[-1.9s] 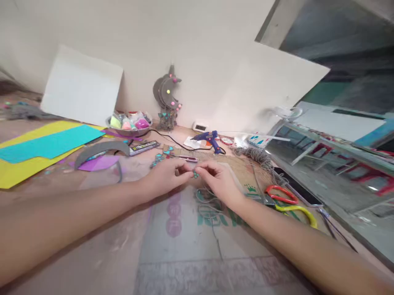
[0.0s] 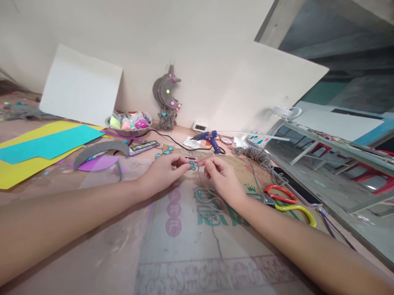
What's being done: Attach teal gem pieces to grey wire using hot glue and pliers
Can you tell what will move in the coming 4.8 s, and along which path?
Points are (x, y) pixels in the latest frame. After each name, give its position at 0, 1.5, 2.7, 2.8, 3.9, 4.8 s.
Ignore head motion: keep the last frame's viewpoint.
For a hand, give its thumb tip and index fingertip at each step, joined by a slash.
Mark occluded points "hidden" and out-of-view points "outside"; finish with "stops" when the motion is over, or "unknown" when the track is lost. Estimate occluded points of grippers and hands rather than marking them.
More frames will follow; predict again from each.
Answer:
left hand: (191, 165)/(188, 170) (191, 170)/(190, 174) (192, 170)/(189, 172) (193, 169)/(190, 172) (189, 160)/(187, 170) (187, 158)/(185, 170)
right hand: (205, 161)/(201, 166) (195, 170)/(196, 172) stops

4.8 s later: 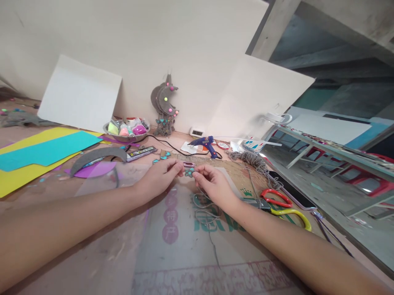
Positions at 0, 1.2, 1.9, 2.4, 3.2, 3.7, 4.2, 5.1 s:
left hand: (183, 163)/(181, 175) (189, 172)/(185, 181) (182, 164)/(180, 172) (189, 171)/(184, 179) (187, 168)/(183, 176) (189, 174)/(187, 176) (186, 171)/(184, 173) (185, 171)/(183, 173)
right hand: (193, 173)/(194, 174) (194, 172)/(193, 179) (195, 172)/(195, 179) (195, 172)/(196, 180) (193, 173)/(194, 177) (193, 173)/(194, 178) (190, 177)/(193, 189) (212, 156)/(214, 145)

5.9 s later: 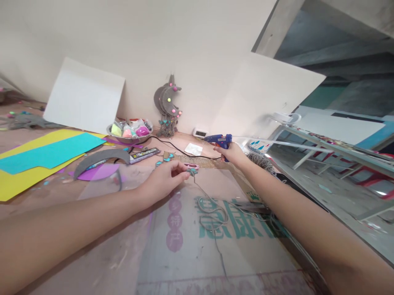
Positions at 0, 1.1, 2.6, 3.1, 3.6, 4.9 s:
blue hot glue gun: (220, 141) (228, 183) stops
right hand: (215, 149)/(217, 150) (216, 186)/(219, 185) (213, 188)/(223, 191) (212, 188)/(223, 190) (213, 188)/(220, 188) (215, 187)/(221, 187)

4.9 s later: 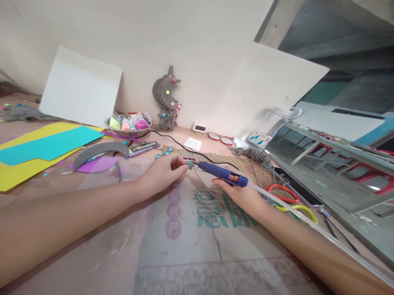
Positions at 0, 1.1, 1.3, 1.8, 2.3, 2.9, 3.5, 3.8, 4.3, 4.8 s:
blue hot glue gun: (224, 175) (224, 174) (223, 174) (223, 175) (235, 163) (214, 138) (207, 139) stops
right hand: (213, 179)/(219, 180) (212, 180)/(216, 177) (213, 179)/(217, 178) (212, 179)/(221, 181) (225, 169)/(222, 176) (211, 144)/(214, 142) (207, 144)/(210, 145) (212, 154)/(215, 149) (193, 174)/(202, 169) (200, 167)/(199, 168)

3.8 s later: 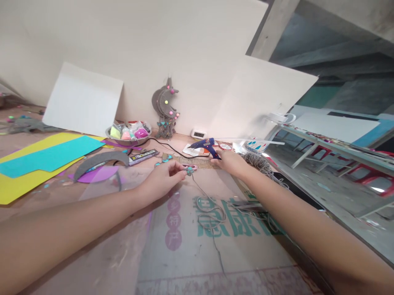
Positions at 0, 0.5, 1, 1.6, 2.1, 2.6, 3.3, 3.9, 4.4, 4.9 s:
small teal gem piece: (189, 170) (188, 169) (189, 171) (189, 170) (189, 171) (191, 173) (190, 173) (185, 162) (186, 164) (188, 168)
grey twine strand: (210, 210) (210, 210) (207, 206) (207, 204) (206, 193) (210, 199) (212, 205) (225, 181) (234, 165) (209, 201)
left hand: (188, 172)/(183, 176) (187, 170)/(183, 175) (187, 173)/(184, 176) (187, 172)/(183, 175) (187, 173)/(184, 177) (188, 176)/(184, 178) (188, 173)/(183, 176) (181, 162)/(180, 166) (184, 165)/(181, 169) (187, 170)/(184, 173)
right hand: (211, 160)/(214, 155) (192, 181)/(201, 176) (199, 174)/(198, 176) (195, 175)/(201, 168) (199, 175)/(198, 178) (200, 172)/(197, 177) (194, 179)/(195, 165) (224, 170)/(219, 166) (250, 168)/(245, 157) (195, 179)/(194, 173)

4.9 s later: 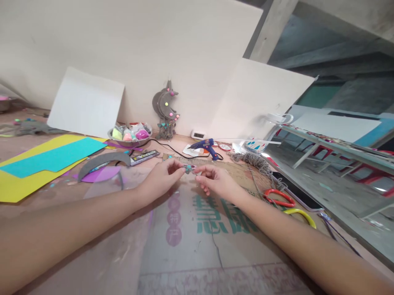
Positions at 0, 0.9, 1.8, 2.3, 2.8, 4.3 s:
small teal gem piece: (188, 168) (192, 174) (191, 175) (192, 177) stops
left hand: (187, 170)/(183, 173) (191, 175)/(188, 176) (190, 174)/(185, 180) (191, 177)/(187, 182) (190, 178)/(190, 184) (188, 179)/(190, 186)
right hand: (195, 178)/(193, 173) (196, 176)/(195, 180) (200, 172)/(196, 175) (195, 171)/(196, 176) stops

